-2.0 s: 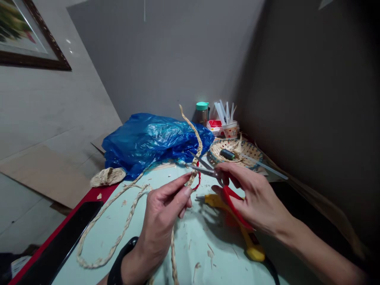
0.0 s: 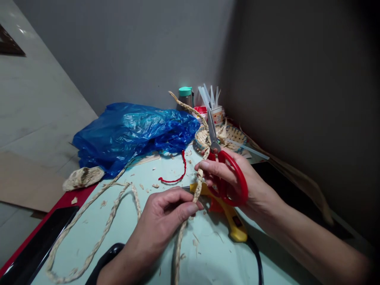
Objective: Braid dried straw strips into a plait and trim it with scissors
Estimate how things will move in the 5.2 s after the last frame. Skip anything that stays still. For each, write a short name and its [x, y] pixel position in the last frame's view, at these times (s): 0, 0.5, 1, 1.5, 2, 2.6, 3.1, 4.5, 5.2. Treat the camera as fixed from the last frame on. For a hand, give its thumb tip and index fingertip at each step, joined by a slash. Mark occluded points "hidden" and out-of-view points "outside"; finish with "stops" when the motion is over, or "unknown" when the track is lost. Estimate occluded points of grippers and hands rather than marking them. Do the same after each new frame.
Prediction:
red-handled scissors: [217, 154] [212, 158] [202, 167] [206, 162] [206, 164] [220, 146] [213, 155] [208, 158] [205, 161]
long braided straw plait: [197, 193] [194, 193] [186, 186] [184, 189] [187, 188] [186, 185] [188, 187] [189, 189] [179, 179]
left hand: [200, 202]/[202, 211] [195, 199]/[195, 191] [188, 190]/[186, 192] [186, 188]/[184, 181] [188, 190]/[189, 174] [187, 192]/[187, 175] [189, 192]/[192, 189] [189, 192]/[192, 206] [178, 181]/[185, 185]
right hand: [199, 167]/[207, 161] [192, 175]/[203, 164] [185, 189]/[193, 159] [189, 181]/[197, 162] [189, 189]/[199, 163] [205, 158]/[209, 150] [194, 174]/[202, 156] [193, 176]/[200, 166] [189, 176]/[196, 161]

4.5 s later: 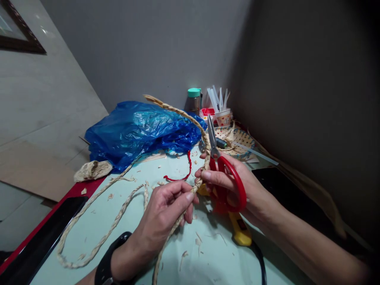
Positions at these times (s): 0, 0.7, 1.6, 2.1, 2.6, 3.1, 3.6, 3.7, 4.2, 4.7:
red-handled scissors: [216, 158] [213, 162] [203, 174] [210, 172] [221, 157] [212, 164] [211, 166] [211, 166] [219, 159] [235, 148]
long braided straw plait: [196, 188] [186, 177] [171, 164] [175, 167] [173, 168] [164, 165] [171, 167] [170, 167] [178, 171] [199, 186]
left hand: [196, 191]/[198, 205] [185, 180]/[191, 184] [171, 173]/[175, 186] [172, 172]/[179, 171] [170, 173]/[176, 167] [163, 168]/[164, 158] [169, 173]/[170, 161] [168, 172]/[170, 161] [176, 175]/[181, 163] [194, 196]/[204, 180]
right hand: [201, 176]/[208, 166] [197, 175]/[203, 162] [210, 180]/[199, 164] [214, 174]/[203, 165] [226, 162]/[216, 148] [220, 167]/[211, 154] [219, 167]/[209, 157] [220, 167]/[210, 158] [222, 163]/[213, 152] [215, 154]/[218, 146]

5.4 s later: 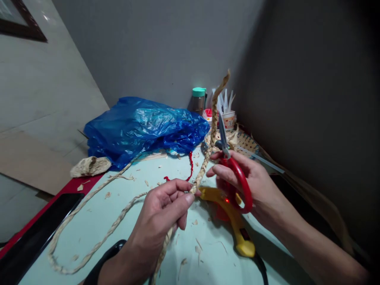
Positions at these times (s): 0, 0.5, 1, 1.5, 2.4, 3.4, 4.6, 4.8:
red-handled scissors: [229, 158] [211, 175] [211, 178] [217, 169] [224, 167] [236, 160] [238, 159] [242, 155]
long braided straw plait: [195, 188] [173, 171] [177, 176] [181, 176] [188, 183] [211, 205] [207, 196] [211, 204]
left hand: [196, 190]/[198, 193] [172, 176]/[175, 168] [178, 180]/[183, 180] [182, 181]/[183, 175] [189, 187]/[191, 180] [213, 210]/[218, 208] [203, 202]/[211, 209] [210, 214]/[217, 189]
right hand: [211, 166]/[212, 163] [217, 185]/[206, 164] [218, 184]/[205, 171] [225, 173]/[216, 169] [219, 173]/[215, 166] [218, 168]/[226, 158] [218, 171]/[224, 159] [222, 165]/[226, 160]

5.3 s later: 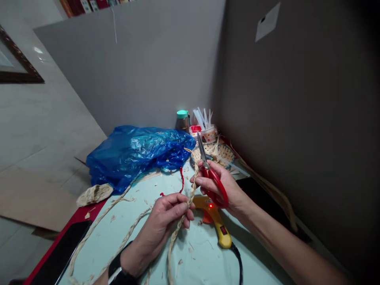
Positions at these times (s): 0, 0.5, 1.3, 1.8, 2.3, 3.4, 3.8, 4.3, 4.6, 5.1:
red-handled scissors: [207, 169] [197, 165] [200, 126] [210, 121] [255, 88] [182, 148] [206, 123] [239, 96] [240, 95] [215, 112]
long braided straw plait: [191, 198] [179, 186] [167, 155] [171, 163] [143, 148] [137, 150] [153, 155] [185, 178] [196, 183] [188, 163]
left hand: [190, 203]/[191, 208] [186, 193]/[187, 188] [169, 157]/[169, 163] [171, 165]/[170, 181] [144, 147]/[148, 161] [138, 150]/[145, 166] [154, 158]/[164, 162] [189, 185]/[194, 186] [199, 188]/[199, 187] [198, 164]/[201, 164]
right hand: [194, 180]/[198, 168] [181, 183]/[185, 163] [166, 140]/[184, 117] [181, 129]/[192, 114] [212, 107]/[228, 92] [188, 149]/[172, 136] [197, 130]/[193, 117] [212, 103]/[214, 100] [210, 106]/[214, 98] [183, 133]/[191, 113]

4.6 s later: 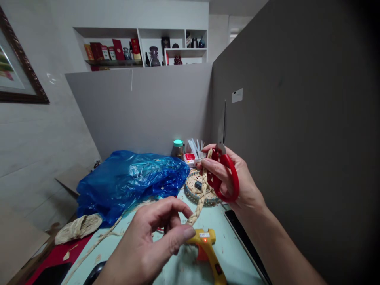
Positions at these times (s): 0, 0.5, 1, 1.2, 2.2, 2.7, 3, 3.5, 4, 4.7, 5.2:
red-handled scissors: [221, 154] [206, 163] [208, 160] [206, 164] [220, 154] [213, 157] [214, 155] [221, 151] [226, 149] [231, 148] [245, 142]
long braided straw plait: [194, 218] [188, 199] [181, 193] [182, 196] [188, 198] [187, 204] [188, 212] [191, 219] [191, 228] [191, 227] [187, 213]
left hand: [195, 222]/[195, 220] [194, 201]/[196, 199] [181, 197]/[186, 207] [181, 200]/[188, 200] [187, 205]/[194, 209] [192, 203]/[199, 203] [199, 215]/[200, 201] [203, 224]/[207, 216] [204, 229]/[204, 205] [202, 229]/[215, 221] [200, 215]/[209, 217]
right hand: [202, 160]/[205, 151] [184, 178]/[189, 160] [191, 173]/[193, 156] [189, 176]/[188, 162] [202, 159]/[210, 150] [198, 164]/[198, 153] [200, 161]/[201, 153] [207, 154]/[207, 148] [213, 151]/[214, 148] [219, 148]/[220, 146] [231, 142]/[232, 141]

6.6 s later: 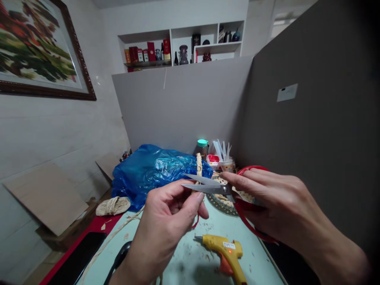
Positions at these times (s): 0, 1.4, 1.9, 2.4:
red-handled scissors: [232, 192] hidden [296, 156] [261, 183]
long braided straw plait: [198, 182] [185, 183] [176, 149] [178, 198]
left hand: [204, 190]/[207, 206] [171, 203]/[175, 207] [163, 143]/[159, 153] [194, 142]/[193, 139]

